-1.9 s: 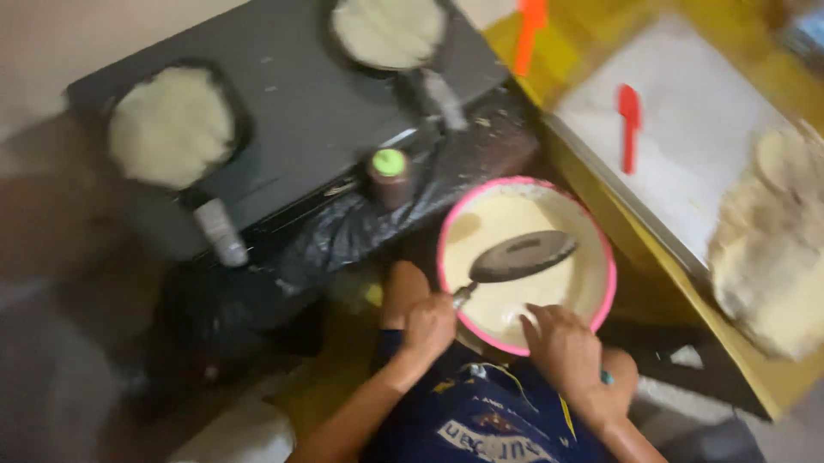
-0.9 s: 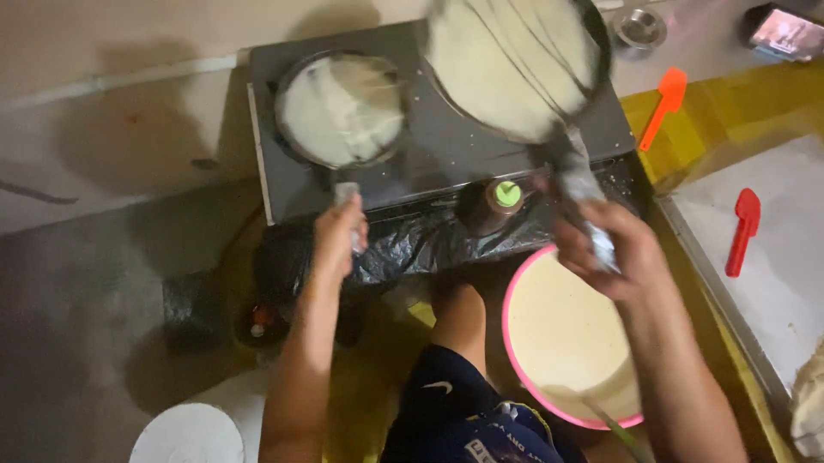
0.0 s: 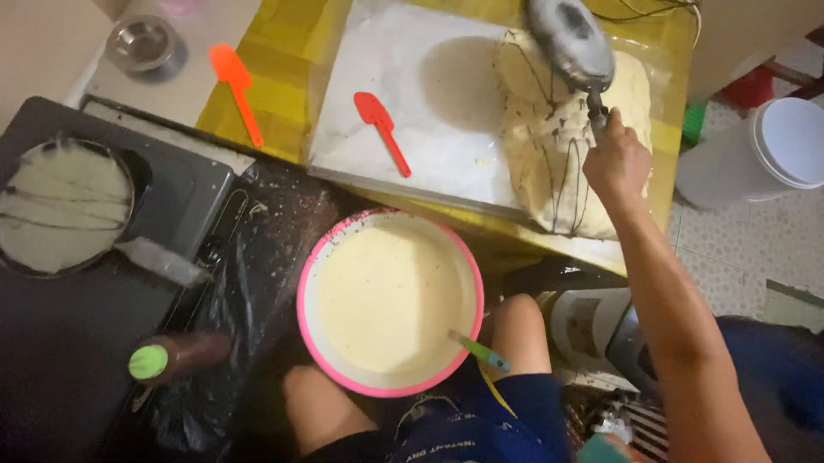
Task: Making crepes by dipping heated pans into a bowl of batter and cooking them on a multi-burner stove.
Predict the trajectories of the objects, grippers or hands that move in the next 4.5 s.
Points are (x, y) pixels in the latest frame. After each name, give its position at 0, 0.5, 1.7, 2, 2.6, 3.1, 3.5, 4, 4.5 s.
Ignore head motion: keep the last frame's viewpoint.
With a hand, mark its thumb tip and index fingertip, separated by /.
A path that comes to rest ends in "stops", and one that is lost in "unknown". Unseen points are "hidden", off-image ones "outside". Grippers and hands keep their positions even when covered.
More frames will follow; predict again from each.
black crepe pan with foil-wrapped handle: (569, 41) (550, 46) (158, 443) (341, 351) (396, 334) outside (231, 387) (358, 328) (357, 308)
chocolate squeeze bottle with green cap: (180, 355) (180, 355) (215, 349) (398, 390) (463, 363) (215, 349) (202, 351) (185, 354) (185, 354)
ladle with green handle: (476, 349) (476, 349) hidden hidden hidden hidden hidden (473, 300) (457, 321)
right hand: (598, 155)/(612, 113) (612, 114)/(612, 80) (219, 358)/(223, 303) (401, 407)/(374, 350) (476, 373)/(462, 328) (226, 373)/(229, 324) (365, 339)/(360, 310) (513, 306)/(509, 303) (528, 331)/(520, 305)

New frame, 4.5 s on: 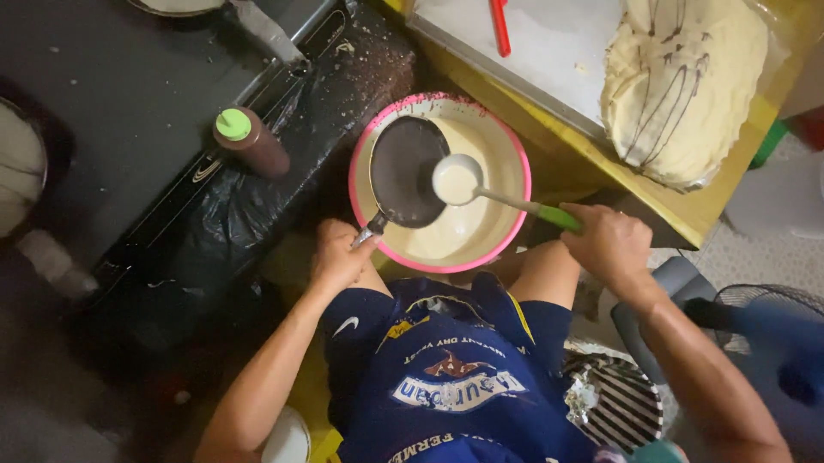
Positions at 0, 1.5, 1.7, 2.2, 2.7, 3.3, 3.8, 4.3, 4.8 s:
black crepe pan with foil-wrapped handle: (411, 171) (460, 192) (475, 192) (500, 183) (465, 192) (485, 191) (480, 188) (446, 179) (427, 172)
ladle with green handle: (509, 201) (509, 192) (516, 189) (530, 181) (524, 186) (534, 177) (536, 176) (508, 232) (492, 245)
left hand: (382, 237)/(365, 254) (434, 245)/(416, 265) (436, 263)/(416, 276) (448, 273)/(437, 288) (428, 265)/(416, 285) (442, 267)/(431, 286) (436, 266)/(425, 285) (378, 255)/(354, 254) (365, 247)/(354, 247)
right hand: (568, 235)/(568, 212) (556, 239)/(558, 212) (561, 239)/(564, 212) (580, 234)/(586, 207) (564, 235)/(571, 211) (578, 235)/(577, 208) (577, 238)/(579, 211) (541, 257)/(537, 252) (502, 268)/(495, 248)

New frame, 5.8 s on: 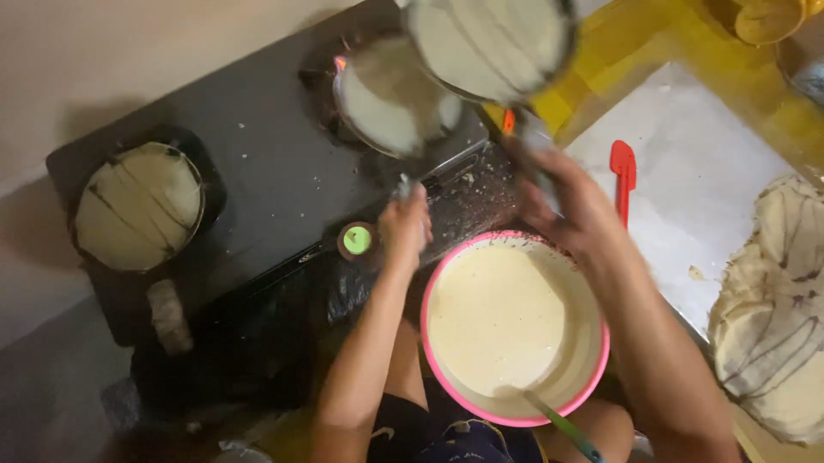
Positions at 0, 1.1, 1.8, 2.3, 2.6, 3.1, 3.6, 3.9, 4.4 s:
black crepe pan with foil-wrapped handle: (397, 96) (361, 105) stops
black crepe pan with foil-wrapped handle: (491, 41) outside (463, 193) (225, 286) (355, 292) (533, 370) (483, 332) (231, 296) (416, 320)
chocolate squeeze bottle with green cap: (358, 243) (358, 243) (358, 243) (354, 247) (487, 321) (563, 420) (591, 338) (411, 262) (372, 244)
ladle with green handle: (556, 419) (556, 419) (556, 419) (556, 419) (556, 419) (556, 419) (556, 419) (549, 413) (538, 403)
left hand: (421, 189)/(423, 211) (438, 313)/(475, 341) (539, 360)/(523, 321) (292, 411)/(287, 414) (369, 414)/(362, 422) (485, 450)/(469, 458) (445, 427)/(433, 441) (314, 429)/(308, 441) (393, 440)/(380, 441)
right hand: (531, 154)/(508, 155) outside (525, 325)/(493, 330) (340, 272)/(370, 222) (462, 331)/(494, 284) (572, 441)/(568, 394) (561, 363)/(602, 316) (393, 285)/(420, 252) (549, 388)/(559, 379)

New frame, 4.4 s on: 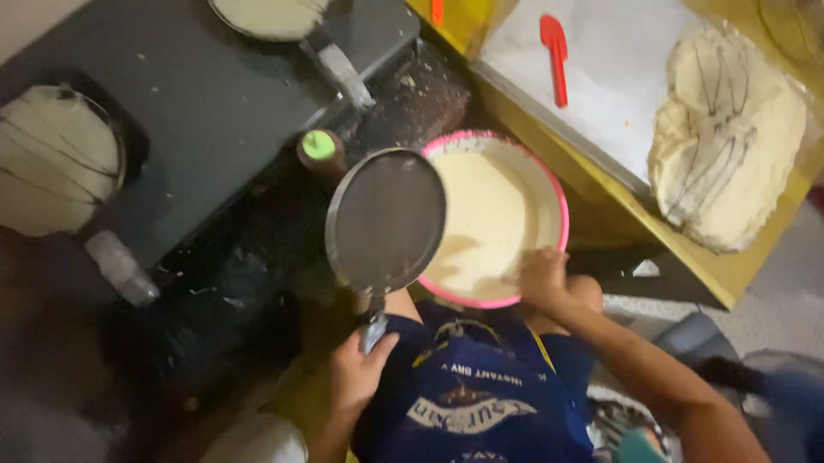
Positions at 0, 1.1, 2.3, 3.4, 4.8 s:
black crepe pan with foil-wrapped handle: (386, 221) (470, 214) (522, 197) (504, 228) (488, 219)
ladle with green handle: (515, 278) (568, 260) (572, 253) (596, 241) hidden
left hand: (392, 337)/(380, 344) (425, 278)/(407, 287) (487, 272)/(480, 294) (453, 294)/(430, 298) (438, 287)/(460, 278)
right hand: (522, 266)/(529, 256) (613, 296)/(617, 273) (617, 297)/(612, 271) (620, 291)/(626, 272) (181, 259)/(180, 271)

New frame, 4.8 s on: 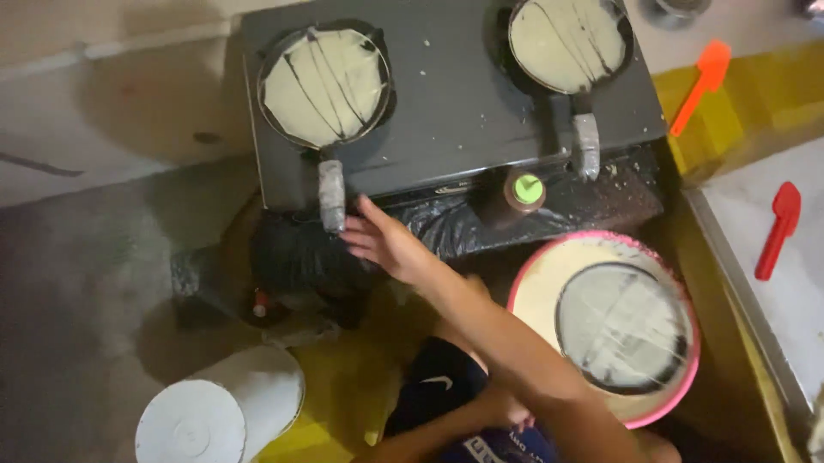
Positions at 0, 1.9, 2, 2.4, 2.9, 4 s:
black crepe pan with foil-wrapped handle: (323, 87) outside outside (558, 149) (388, 226) (606, 339)
black crepe pan with foil-wrapped handle: (622, 327) hidden hidden (332, 84) stops
chocolate squeeze bottle with green cap: (518, 197) (518, 197) (518, 197) (516, 190) (514, 182) (702, 445)
right hand: (369, 203)/(351, 208) outside outside (623, 320)/(581, 322) (483, 198)/(528, 168) (666, 443)/(703, 411)

